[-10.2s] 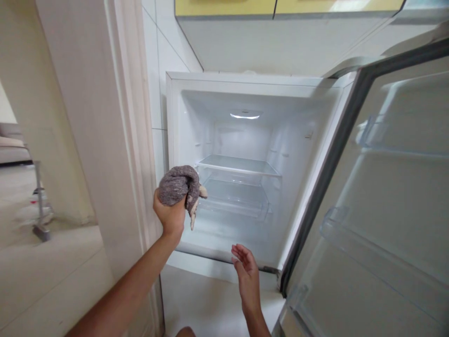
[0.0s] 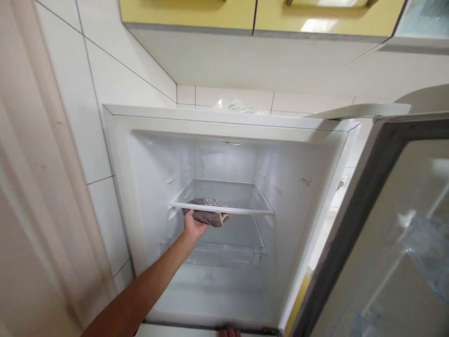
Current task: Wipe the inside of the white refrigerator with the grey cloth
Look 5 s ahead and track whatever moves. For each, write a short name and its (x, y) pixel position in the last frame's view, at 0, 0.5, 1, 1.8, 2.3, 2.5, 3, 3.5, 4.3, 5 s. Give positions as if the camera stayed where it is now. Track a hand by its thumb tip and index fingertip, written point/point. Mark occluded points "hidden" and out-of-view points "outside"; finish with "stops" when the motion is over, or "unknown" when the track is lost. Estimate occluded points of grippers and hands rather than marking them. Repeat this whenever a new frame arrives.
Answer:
grey patterned cloth: (206, 213) (189, 232) (174, 245) (208, 243) (203, 240) (210, 232) (221, 193) (159, 171) (193, 170) (232, 164)
left hand: (195, 206)/(199, 201) (175, 226)/(178, 219) (176, 253)/(167, 240) (192, 320)/(195, 267) (194, 318)/(202, 253) (208, 317)/(214, 261) (140, 217)/(121, 197) (149, 201)/(139, 201) stops

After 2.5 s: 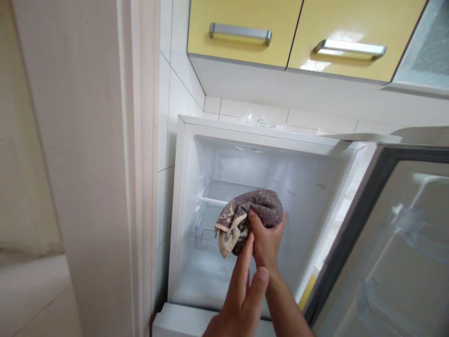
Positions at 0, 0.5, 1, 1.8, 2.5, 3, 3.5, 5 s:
grey patterned cloth: (249, 216) (253, 188) (201, 167) (213, 170) (248, 168) hidden hidden (246, 192)
left hand: (259, 269)/(250, 239) (191, 201)/(177, 185) (189, 191)/(179, 191) stops
right hand: (252, 208)/(270, 203) (256, 179)/(279, 174) (200, 165)/(208, 149) (214, 163)/(212, 158) (249, 159)/(248, 155) unknown

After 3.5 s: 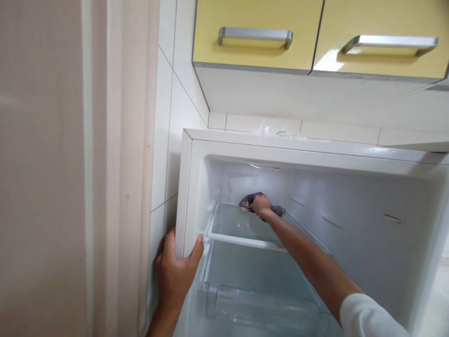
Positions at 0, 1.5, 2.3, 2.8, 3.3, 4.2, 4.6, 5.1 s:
grey patterned cloth: hidden (267, 219) (279, 208) (264, 187) (228, 181) (256, 185) (308, 186) (268, 183)
left hand: (198, 234)/(185, 231) (200, 234)/(184, 229) (199, 237)/(186, 232) (198, 237)/(184, 233) (198, 237)/(184, 231) (198, 235)/(183, 229) (198, 236)/(184, 234) (196, 238)/(182, 241)

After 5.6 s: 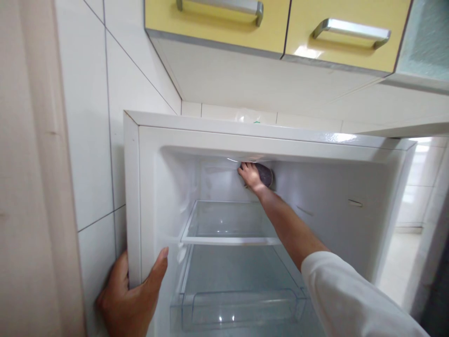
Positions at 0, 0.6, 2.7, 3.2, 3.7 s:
grey patterned cloth: (260, 175) (283, 185) (248, 207) (210, 206) (212, 231)
left hand: (161, 250)/(144, 254) (164, 246)/(148, 244) (162, 253)/(145, 246) (161, 254)/(144, 247) (161, 251)/(145, 243)
right hand: (242, 172)/(239, 173) (271, 176)/(269, 173) (234, 196)/(238, 198) (192, 202)/(195, 201) (197, 220)/(190, 221)

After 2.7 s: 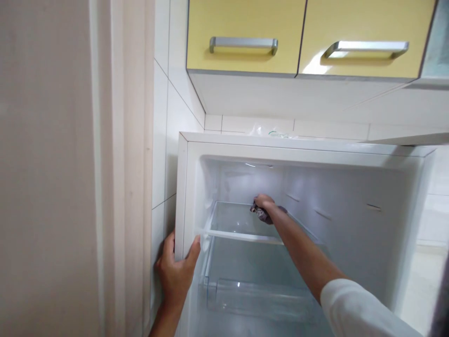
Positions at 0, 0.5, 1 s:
grey patterned cloth: (265, 211) (229, 207) (232, 227)
right hand: (251, 199)/(255, 201) (213, 202)/(216, 202) (220, 216)/(214, 216)

